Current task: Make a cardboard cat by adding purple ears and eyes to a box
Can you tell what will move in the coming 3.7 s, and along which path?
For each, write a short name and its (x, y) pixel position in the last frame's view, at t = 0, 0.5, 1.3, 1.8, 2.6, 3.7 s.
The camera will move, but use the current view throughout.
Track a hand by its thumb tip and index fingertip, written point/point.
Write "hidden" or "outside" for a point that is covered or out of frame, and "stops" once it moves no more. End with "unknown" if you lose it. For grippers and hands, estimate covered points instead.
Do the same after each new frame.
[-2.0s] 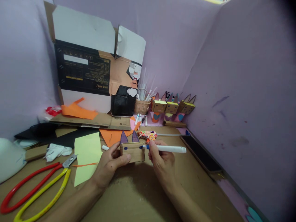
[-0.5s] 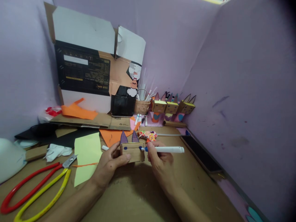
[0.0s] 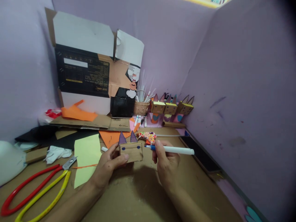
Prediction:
cardboard cat box with purple ears: (131, 151) (132, 152) (131, 152) (131, 152) (125, 147) (126, 153)
white marker with blue tip: (171, 149) (164, 150) (162, 150) (165, 151) (169, 140) (163, 152)
left hand: (130, 153)/(128, 144) (130, 154)/(129, 144) (130, 153)/(129, 145) (129, 153)/(128, 144) (122, 152)/(122, 141) (127, 158)/(122, 140)
right hand: (156, 141)/(153, 150) (149, 143)/(146, 149) (147, 144)/(145, 151) (149, 144)/(146, 151) (164, 136)/(163, 127) (165, 150)/(164, 148)

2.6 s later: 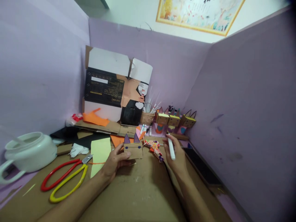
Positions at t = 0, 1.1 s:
white marker with blue tip: (171, 148) (165, 160)
left hand: (131, 153)/(130, 145) (135, 158)/(131, 144)
right hand: (166, 144)/(166, 136) (167, 158)/(167, 156)

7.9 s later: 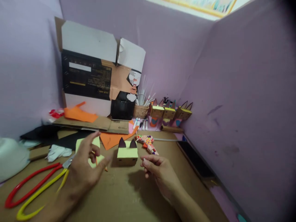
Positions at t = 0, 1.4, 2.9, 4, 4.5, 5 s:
scissors with red and yellow handles: (62, 168) hidden (117, 171) (117, 171) (114, 170) (110, 169)
small white straw piece: (142, 160) (142, 161) (129, 184) (142, 162) (148, 160) (142, 169)
right hand: (141, 162)/(139, 159) (140, 162)/(142, 165) (128, 191)/(130, 188) (142, 163)/(142, 168) (148, 160)/(147, 164) (146, 164)/(147, 169)

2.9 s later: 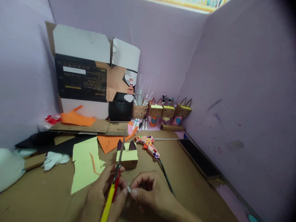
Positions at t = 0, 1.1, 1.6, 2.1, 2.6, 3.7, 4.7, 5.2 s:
scissors with red and yellow handles: (116, 176) (116, 176) (113, 175) (109, 174) (106, 174) (113, 186) (115, 180) (126, 189)
small white straw piece: (129, 189) (143, 164) (149, 162) (143, 172) (136, 184) (131, 196) (130, 192) (145, 172)
left hand: (127, 183)/(122, 171) (126, 177)/(126, 171) unknown
right hand: (128, 198)/(132, 194) (142, 165)/(143, 170) (148, 162)/(148, 166) (146, 167)/(148, 171) (132, 185)/(138, 188) (132, 193)/(132, 204) (128, 192)/(133, 194) (144, 171)/(147, 176)

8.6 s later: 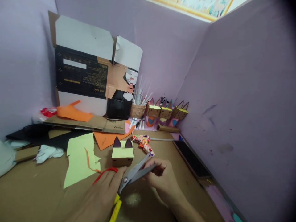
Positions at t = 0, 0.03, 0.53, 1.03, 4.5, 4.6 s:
left hand: (110, 194)/(126, 168) (111, 194)/(126, 168) (113, 188)/(126, 170) (113, 189)/(125, 169) unknown
right hand: (143, 174)/(143, 175) (144, 174)/(143, 175) (146, 179)/(141, 177) (142, 177)/(140, 178) (167, 152)/(167, 152) (170, 147)/(169, 147)

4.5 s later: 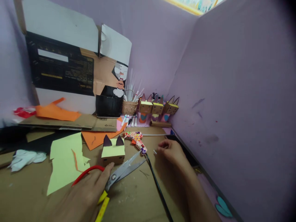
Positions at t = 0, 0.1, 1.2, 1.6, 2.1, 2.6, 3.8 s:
scissors with red and yellow handles: hidden (110, 183) (112, 183) (109, 180) (98, 170) (98, 173) (94, 173)
right hand: (159, 147)/(159, 147) (161, 142)/(160, 142) (138, 168)/(130, 174) (142, 163)/(143, 164) (121, 182)/(120, 184) (131, 164)/(119, 173) (142, 155)/(124, 166)

